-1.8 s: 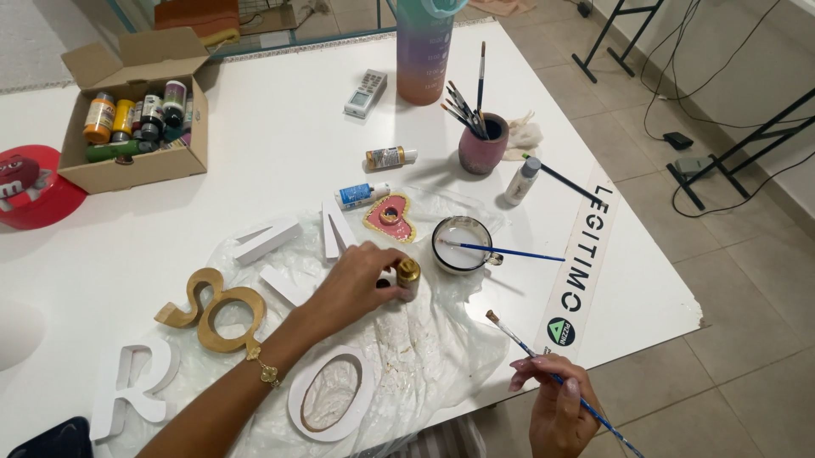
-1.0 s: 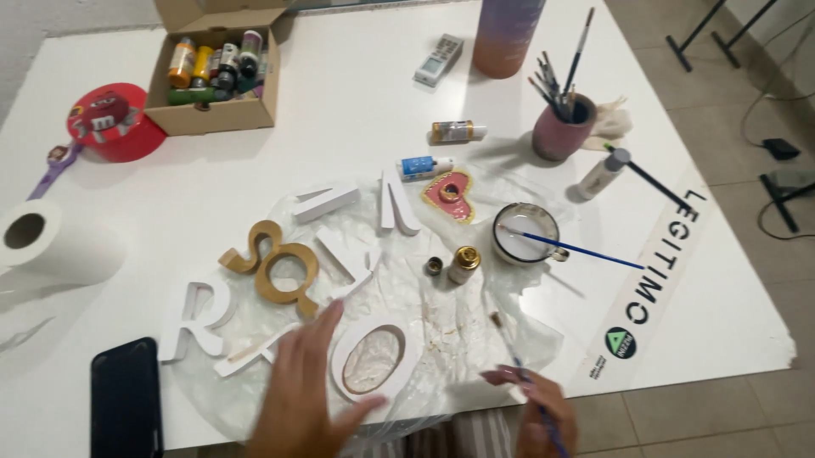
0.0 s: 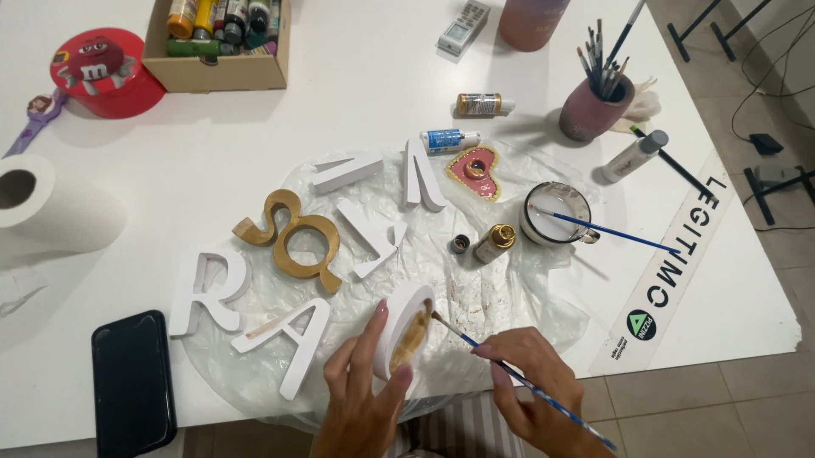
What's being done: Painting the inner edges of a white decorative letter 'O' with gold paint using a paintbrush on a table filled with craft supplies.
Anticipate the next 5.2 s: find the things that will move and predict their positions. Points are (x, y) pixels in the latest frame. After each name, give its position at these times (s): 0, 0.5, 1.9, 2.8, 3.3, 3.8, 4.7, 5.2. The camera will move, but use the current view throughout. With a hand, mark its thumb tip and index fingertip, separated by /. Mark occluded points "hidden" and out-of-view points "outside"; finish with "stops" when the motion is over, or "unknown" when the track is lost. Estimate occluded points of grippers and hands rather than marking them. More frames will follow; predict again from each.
white letter O: (406, 332) (407, 322) (411, 319) (412, 320) (410, 320) (410, 320) (405, 341) (413, 354)
blue paintbrush with paint-stained handle: (522, 380) (504, 379) (494, 365) (491, 376) (490, 376) (491, 373) (536, 380) (492, 405)
left hand: (395, 362)/(411, 360) (373, 353)/(422, 338) (394, 350)/(425, 324) (398, 365)/(417, 321) (400, 363)/(411, 318) (405, 365)/(409, 318) (431, 397)/(366, 301) (440, 417)/(372, 309)
right hand: (495, 362)/(481, 352) (480, 360)/(464, 350) (469, 346)/(460, 344) (469, 354)/(460, 344) (470, 350)/(457, 338) (478, 347)/(462, 336) (498, 360)/(482, 350) (470, 398)/(460, 367)

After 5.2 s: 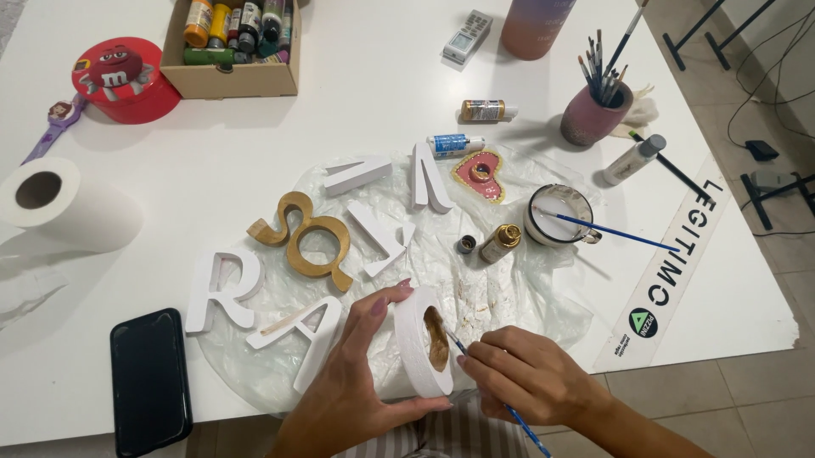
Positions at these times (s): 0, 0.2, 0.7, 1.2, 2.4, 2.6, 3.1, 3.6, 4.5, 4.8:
white letter O: (424, 343) (427, 346) (431, 351) (442, 368) (442, 370) (447, 379) stops
blue paintbrush with paint-stained handle: (498, 393) (515, 392) (520, 397) (548, 396) (587, 364) (585, 335) (553, 341) (548, 356) (553, 347) (546, 347)
left hand: (449, 406)/(387, 299) (455, 408)/(397, 318) (459, 412)/(411, 334) (448, 414)/(447, 390) (421, 409)/(426, 349) (464, 433)/(435, 370) (429, 415)/(437, 377) (429, 415)/(429, 369) (428, 423)/(430, 369) (428, 427)/(430, 372)
right hand: (478, 387)/(467, 358) (492, 363)/(472, 354) (505, 374)/(481, 371) (503, 380)/(486, 388) (535, 355)/(512, 362) (555, 336)/(526, 337) (523, 346)/(498, 355) (515, 355)/(497, 355) (518, 352)/(496, 353) (516, 353)/(497, 360)

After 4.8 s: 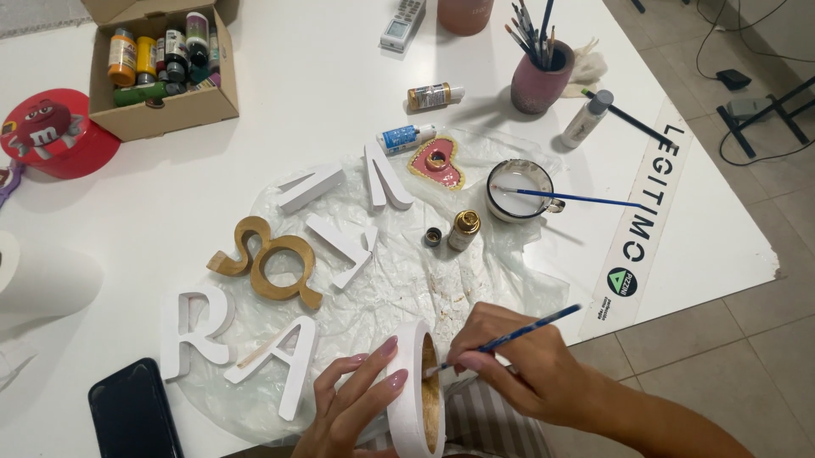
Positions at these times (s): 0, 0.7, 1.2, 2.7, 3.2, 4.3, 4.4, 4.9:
blue paintbrush with paint-stained handle: (500, 340) (502, 345) (502, 350) (497, 350) (495, 342) (510, 338) (493, 350) (487, 370)
left hand: (404, 438)/(398, 381) (410, 436)/(396, 381) (407, 422)/(394, 382) (403, 429)/(388, 376) (403, 429)/(392, 375) (427, 438)/(392, 373) (427, 440)/(392, 373) (379, 363)/(359, 350)
right hand: (470, 352)/(456, 361) (468, 364)/(450, 371) (469, 368)/(452, 381) (466, 368)/(453, 379) (462, 356)/(452, 370) (469, 344)/(460, 352) (459, 351)/(450, 356) (445, 363)/(442, 363)

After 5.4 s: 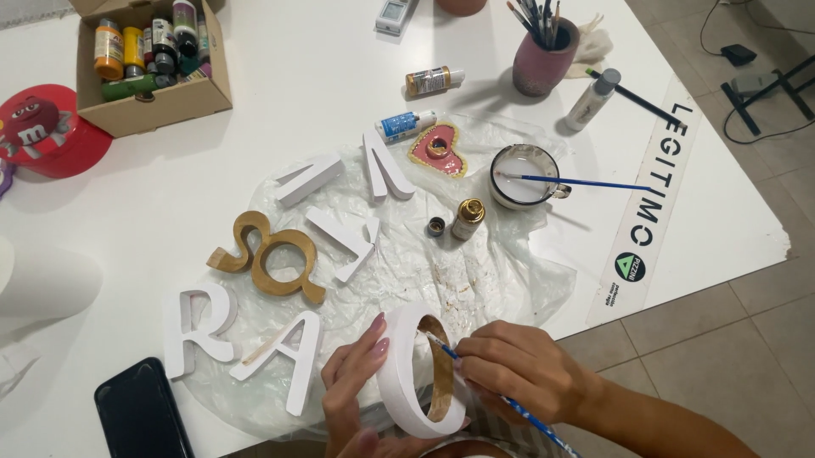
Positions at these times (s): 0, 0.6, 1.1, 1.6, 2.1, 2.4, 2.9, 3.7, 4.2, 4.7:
white letter O: (420, 370) (418, 369) (417, 368) (420, 370) (414, 369) (415, 373) (414, 374) (410, 375) (405, 376) (399, 374)
blue paintbrush with paint-stained handle: (502, 396) (505, 393) (512, 390) (512, 396) (549, 371) (534, 350) (524, 384) (497, 401) (493, 409) (572, 364)
left hand: (407, 414)/(388, 347) (475, 410)/(338, 404) (472, 413)/(332, 404) (474, 416)/(337, 406) (465, 434)/(358, 335) (467, 441)/(314, 377) (460, 448)/(309, 361) (458, 446)/(304, 357) (453, 448)/(298, 363) (446, 443)/(294, 362)
right hand: (464, 375)/(461, 363) (477, 378)/(469, 357) (483, 373)/(476, 355) (476, 379)/(475, 365) (496, 342)/(482, 348) (481, 340)/(468, 339) (475, 364)/(465, 358) (483, 414)/(462, 370) (491, 433)/(466, 380) (509, 331)/(489, 349)

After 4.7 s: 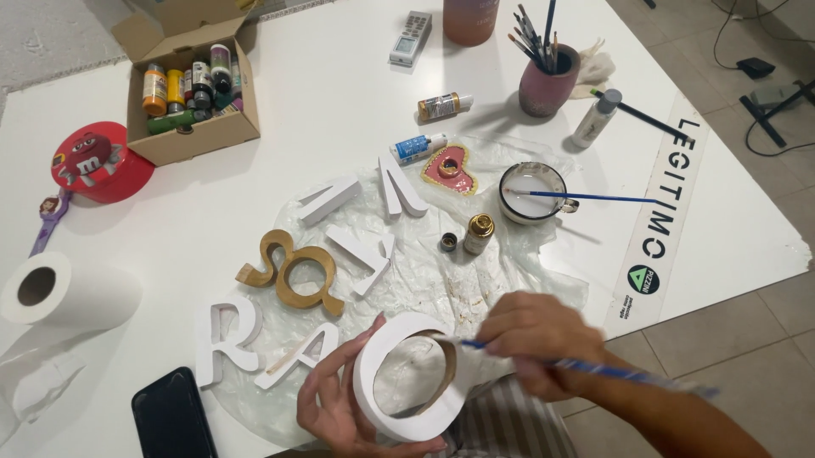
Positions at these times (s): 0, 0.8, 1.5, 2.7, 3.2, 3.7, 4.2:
white letter O: (410, 377) (402, 360) (393, 335) (410, 351) (412, 355) stops
blue paintbrush with paint-stained handle: (573, 365) (559, 327) (565, 265) (484, 291) (482, 275) (506, 278) (510, 278)
left hand: (456, 445)/(314, 363) (440, 397)/(344, 389) (431, 365)/(337, 356) (445, 393)/(367, 342) (443, 404)/(365, 351) (442, 404)/(361, 356) (447, 404)/(361, 356)
right hand: (513, 335)/(494, 352) (519, 328)/(510, 326) (531, 245)/(520, 241) (466, 298)/(452, 303) (461, 285)/(450, 288) (477, 287)/(464, 290) (484, 288)/(472, 287)

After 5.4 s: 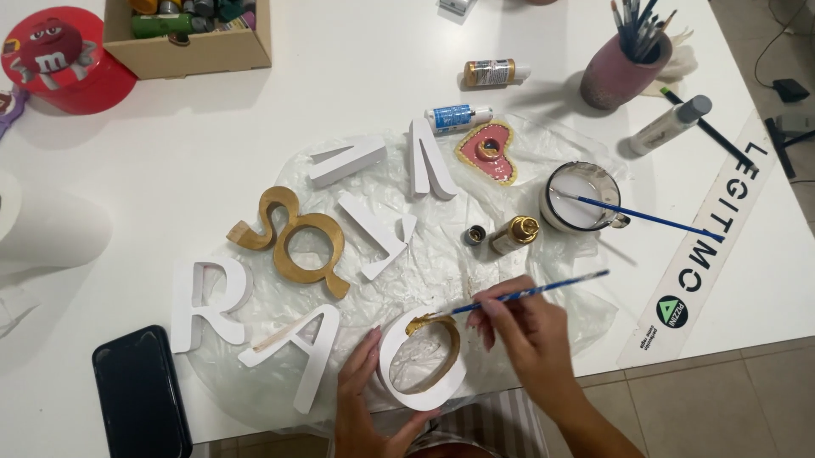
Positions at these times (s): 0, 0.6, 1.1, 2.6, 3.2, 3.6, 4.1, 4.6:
blue paintbrush with paint-stained handle: (509, 298) (510, 312) (500, 308) (483, 314) (492, 295) (479, 301) (465, 307) (492, 309)
right hand: (488, 303)/(476, 304) (482, 312)/(477, 317) (471, 306)/(460, 316) (466, 321)/(453, 328) (468, 300)/(458, 308) (458, 308)/(447, 315) (441, 316)/(432, 318) (464, 312)/(457, 315)

